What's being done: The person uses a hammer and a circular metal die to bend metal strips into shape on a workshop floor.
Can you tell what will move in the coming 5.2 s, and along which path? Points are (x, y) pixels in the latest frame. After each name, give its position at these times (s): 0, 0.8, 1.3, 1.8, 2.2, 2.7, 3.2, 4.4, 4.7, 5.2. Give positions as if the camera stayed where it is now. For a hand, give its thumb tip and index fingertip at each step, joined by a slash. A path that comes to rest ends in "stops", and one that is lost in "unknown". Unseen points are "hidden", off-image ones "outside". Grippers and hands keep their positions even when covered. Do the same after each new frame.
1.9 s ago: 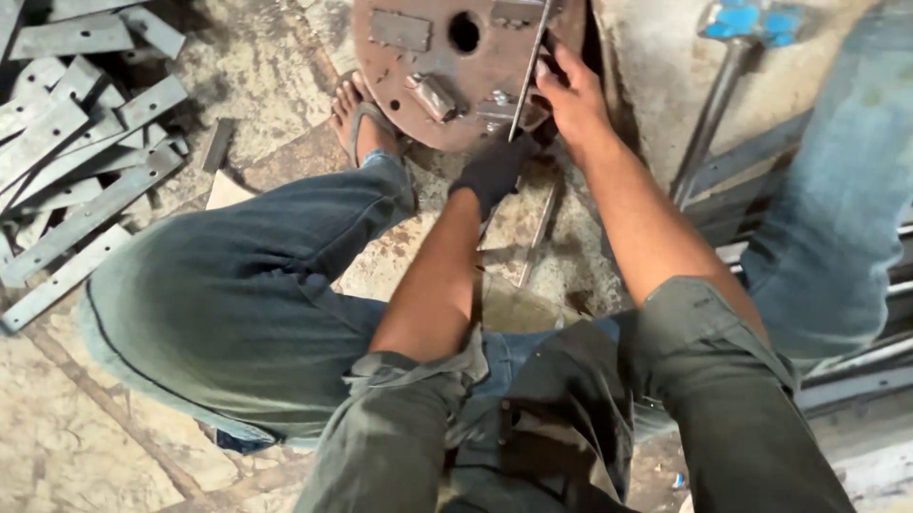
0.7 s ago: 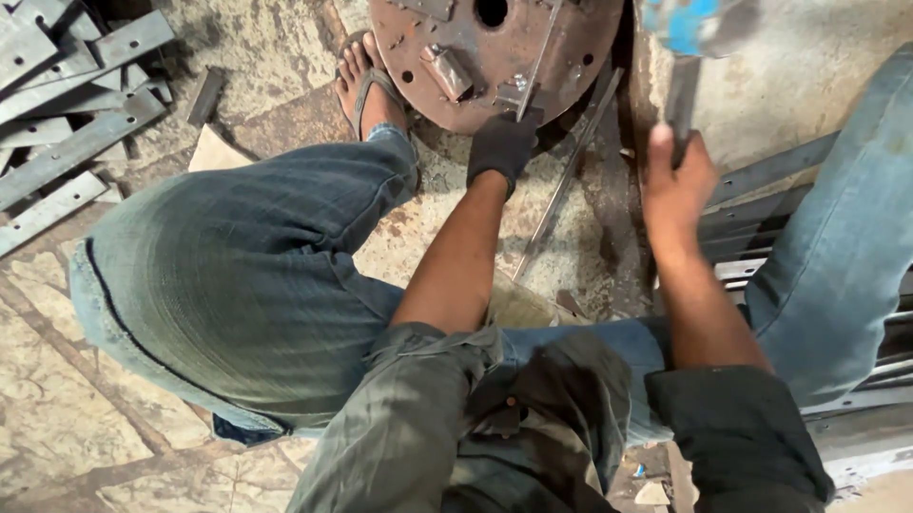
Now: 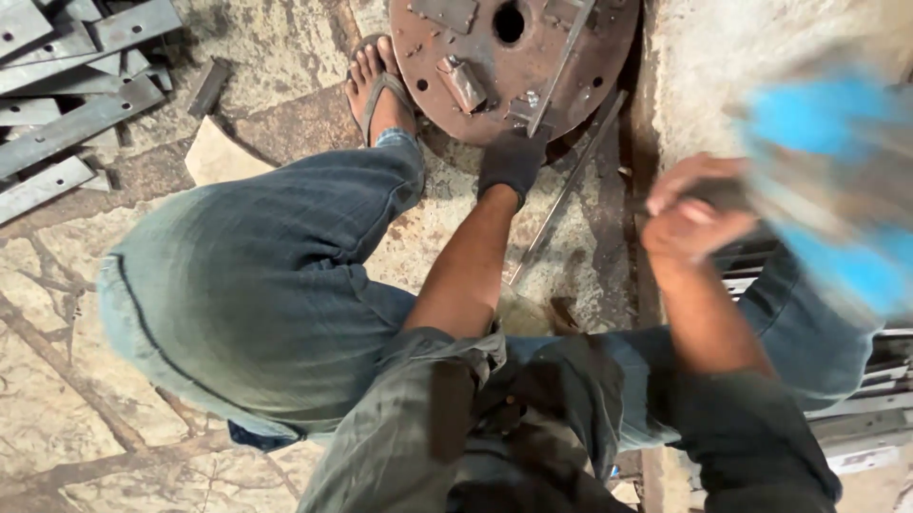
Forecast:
hammer with blue head and steel handle: (742, 192) (610, 137) (610, 128) (593, 155) (736, 131) (746, 162) stops
long flat metal strip with slotted holes: (565, 57) (543, 82) (549, 54) (550, 59) (571, 67) (737, 109) (711, 130) (750, 171) stops
thin straight square steel bar: (569, 185) (569, 185) (569, 185) (569, 185) (569, 185) (569, 185) (569, 185) (580, 198) (644, 151) (712, 161)
left hand: (549, 125)/(541, 145) (533, 135)/(522, 145) (532, 128)/(523, 141) (534, 129)/(526, 137) (564, 126)/(543, 144) (603, 123)/(574, 106) (599, 125)/(572, 100) (562, 230)/(551, 217) (620, 190)/(630, 168) (732, 138)/(740, 114)
right hand: (675, 192)/(670, 170) (590, 174)/(613, 179) (597, 153)/(611, 162) (589, 164)/(614, 176) (703, 152)/(726, 170) (732, 156)/(830, 114) (712, 159)/(711, 173) (720, 208)/(716, 215) (722, 206)/(718, 209) (716, 199)/(720, 198)

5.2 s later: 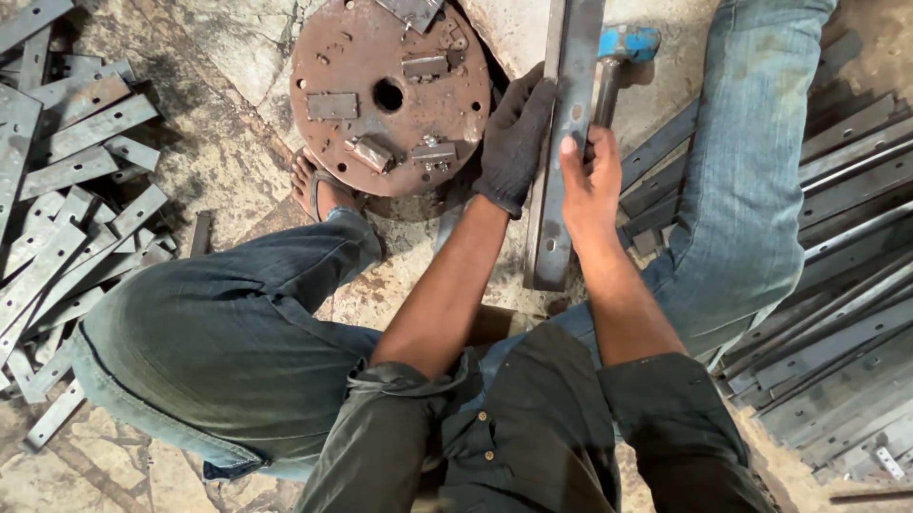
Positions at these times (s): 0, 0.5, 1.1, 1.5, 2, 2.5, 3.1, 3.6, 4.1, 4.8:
long flat metal strip with slotted holes: (575, 111) (586, 107) (589, 104) (592, 99) (644, 105) (584, 106) (587, 101) (586, 105) stops
thin straight square steel bar: (548, 114) (557, 109) (564, 105) (566, 102) (555, 106) (556, 104) (565, 106) (563, 113) (563, 125) (561, 126)
left hand: (548, 90)/(552, 68) (559, 94)/(560, 74) (556, 87)/(564, 69) (560, 83)/(567, 64) (555, 73)/(563, 57) (554, 78)/(557, 59) (564, 83)/(567, 66) (561, 86)/(564, 68) (562, 97)/(568, 91) (559, 95)/(563, 85)
right hand: (565, 142)/(573, 139) (575, 137)/(582, 133) (579, 132)/(584, 125) (581, 130)/(586, 123) (675, 124)/(612, 122) (576, 130)/(602, 88) stops

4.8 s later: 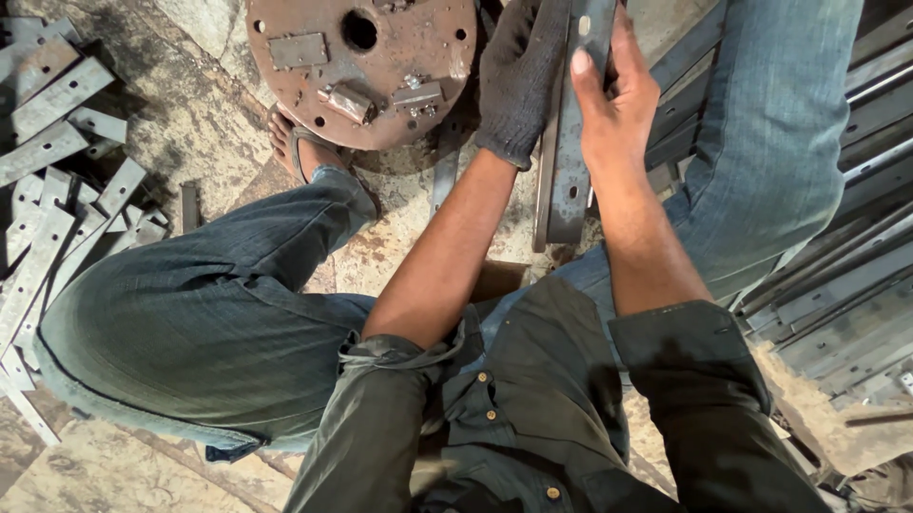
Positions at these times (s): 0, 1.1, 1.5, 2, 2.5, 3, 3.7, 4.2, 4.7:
long flat metal strip with slotted holes: (586, 31) (597, 37) (604, 42) (610, 42) (609, 45) (605, 39) (607, 36) (609, 31) (609, 24)
thin straight square steel bar: (561, 57) (582, 40) (592, 47) (597, 48) (594, 54) (591, 47) (593, 40) (580, 41) (555, 40)
left hand: (556, 18)/(560, 4) (573, 7)/outside (602, 5)/outside (597, 0)/(590, 19) (596, 2)/(593, 6) (593, 1)/(591, 1) outside/(590, 25) outside (556, 4)/outside
right hand: (577, 56)/outside (610, 41)/(608, 7) (621, 43)/(610, 11) (628, 50)/(590, 67) (630, 51)/(591, 66) (627, 50)/(588, 68) (625, 48)/(590, 44) (589, 61)/(577, 50) (584, 53)/(587, 38)

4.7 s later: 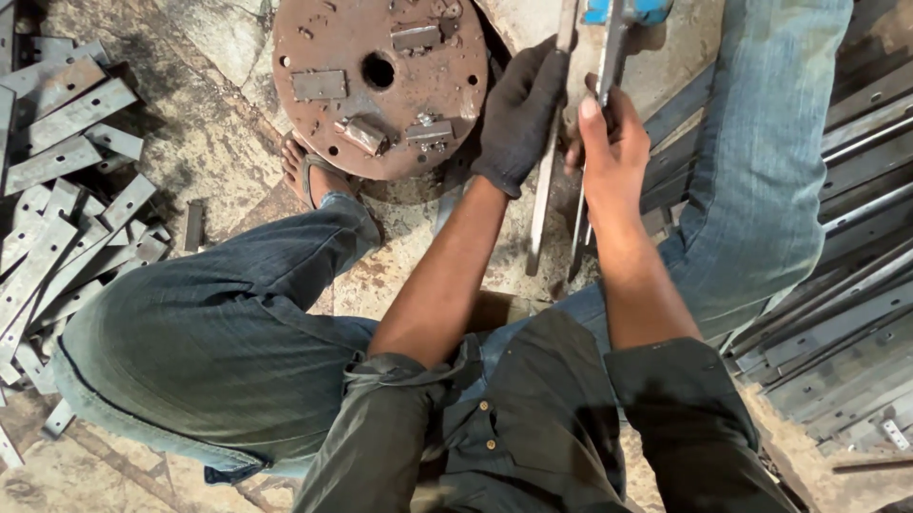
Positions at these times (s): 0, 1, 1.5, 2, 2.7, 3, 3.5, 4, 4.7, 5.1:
hammer with blue head and steel handle: (616, 74) (616, 74) (616, 74) (616, 74) (616, 74) (616, 74) (616, 74) (616, 74) (611, 70) (582, 23)
long flat metal strip with slotted holes: (606, 83) (609, 93) (612, 91) (610, 99) (604, 97) (604, 97) (592, 97) (567, 104) (542, 69) (557, 46)
thin straight square steel bar: (558, 93) (594, 96) (599, 93) (596, 103) (590, 103) (592, 101) (572, 97) (505, 156) (505, 165) (505, 165)
left hand: (560, 62)/(565, 40) (603, 77)/(601, 64) (604, 74)/(600, 66) (600, 74)/(595, 73) (592, 74)/(589, 73) (590, 75)/(588, 72) (575, 85)/(568, 82) (512, 179)/(499, 176) (517, 149)/(529, 177) (533, 121)/(540, 150)
right hand: (585, 106)/(587, 93) (623, 105)/(588, 129) (619, 107)/(596, 134) (630, 107)/(595, 142) (624, 105)/(601, 151) (622, 105)/(593, 146) (572, 113)/(583, 110) (541, 118)/(572, 114) (598, 128)/(629, 121) (601, 128)/(603, 129)

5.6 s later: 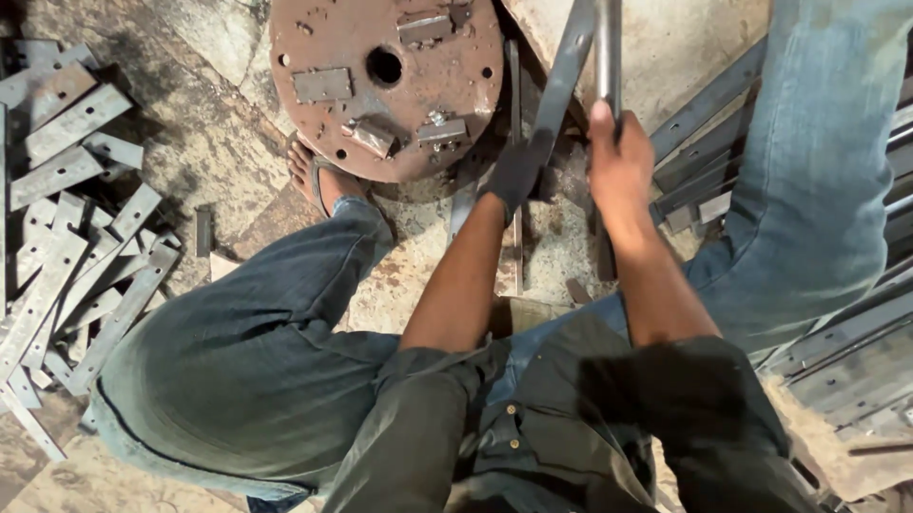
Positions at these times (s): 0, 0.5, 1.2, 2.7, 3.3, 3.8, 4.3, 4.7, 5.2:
hammer with blue head and steel handle: (608, 50) (653, 43) (662, 67) (651, 71) (664, 65) (617, 37) (624, 45) (642, 65) (646, 74)
long flat metal strip with slotted holes: (576, 43) (587, 29) (584, 17) (593, 21) (574, 24) (584, 19) (587, 31) outside outside
left hand: (548, 131)/(558, 164) (537, 169)/(545, 198) (538, 147)/(551, 177) (574, 62)/(609, 103) (537, 149)/(543, 172) (535, 153)/(542, 179) (540, 164)/(545, 188) (550, 121)/(548, 147) (642, 39)/(656, 71)
right hand: (600, 105)/(594, 134) (629, 96)/(619, 115) (627, 108)/(654, 101) (603, 126)/(644, 112) (625, 116)/(620, 129) (599, 90)/(599, 112) (607, 85)/(607, 116) (615, 94)/(602, 126) (611, 101)/(612, 88)

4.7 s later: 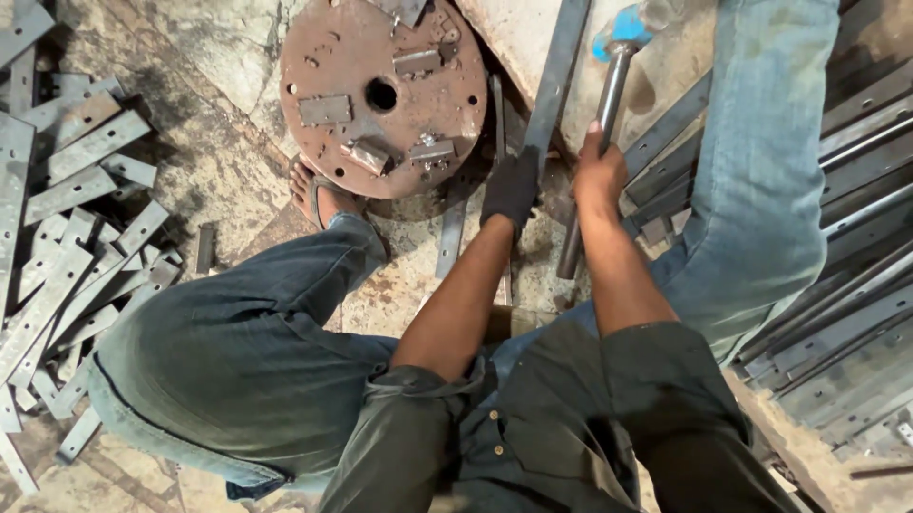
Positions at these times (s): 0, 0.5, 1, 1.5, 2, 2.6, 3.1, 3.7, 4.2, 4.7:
hammer with blue head and steel handle: (612, 93) (608, 103) (597, 71) (599, 75) (628, 60) (579, 71) (605, 60) (644, 78) (606, 79) (615, 63)
long flat metal strip with slotted holes: (565, 36) (624, 11) (590, 9) (589, 16) (560, 38) (556, 66) (556, 61) (592, 52) (575, 95) (575, 75)
left hand: (535, 147)/(535, 171) (609, 69)/(624, 98) (589, 48)/(631, 80) (575, 45)/(612, 83) (538, 128)/(555, 153) (535, 164)/(532, 185) (521, 189)/(529, 204) (552, 160)/(543, 177) (538, 218)/(530, 227) (534, 232)/(530, 244)
right hand: (594, 122)/(585, 152) (590, 128)/(591, 116) (614, 147)/(614, 147) (611, 135)/(615, 131) (605, 113)/(595, 141) (570, 112)/(575, 129) (591, 98)/(584, 131) (615, 127)/(607, 142) (593, 117)/(597, 133) (596, 99)/(603, 122)

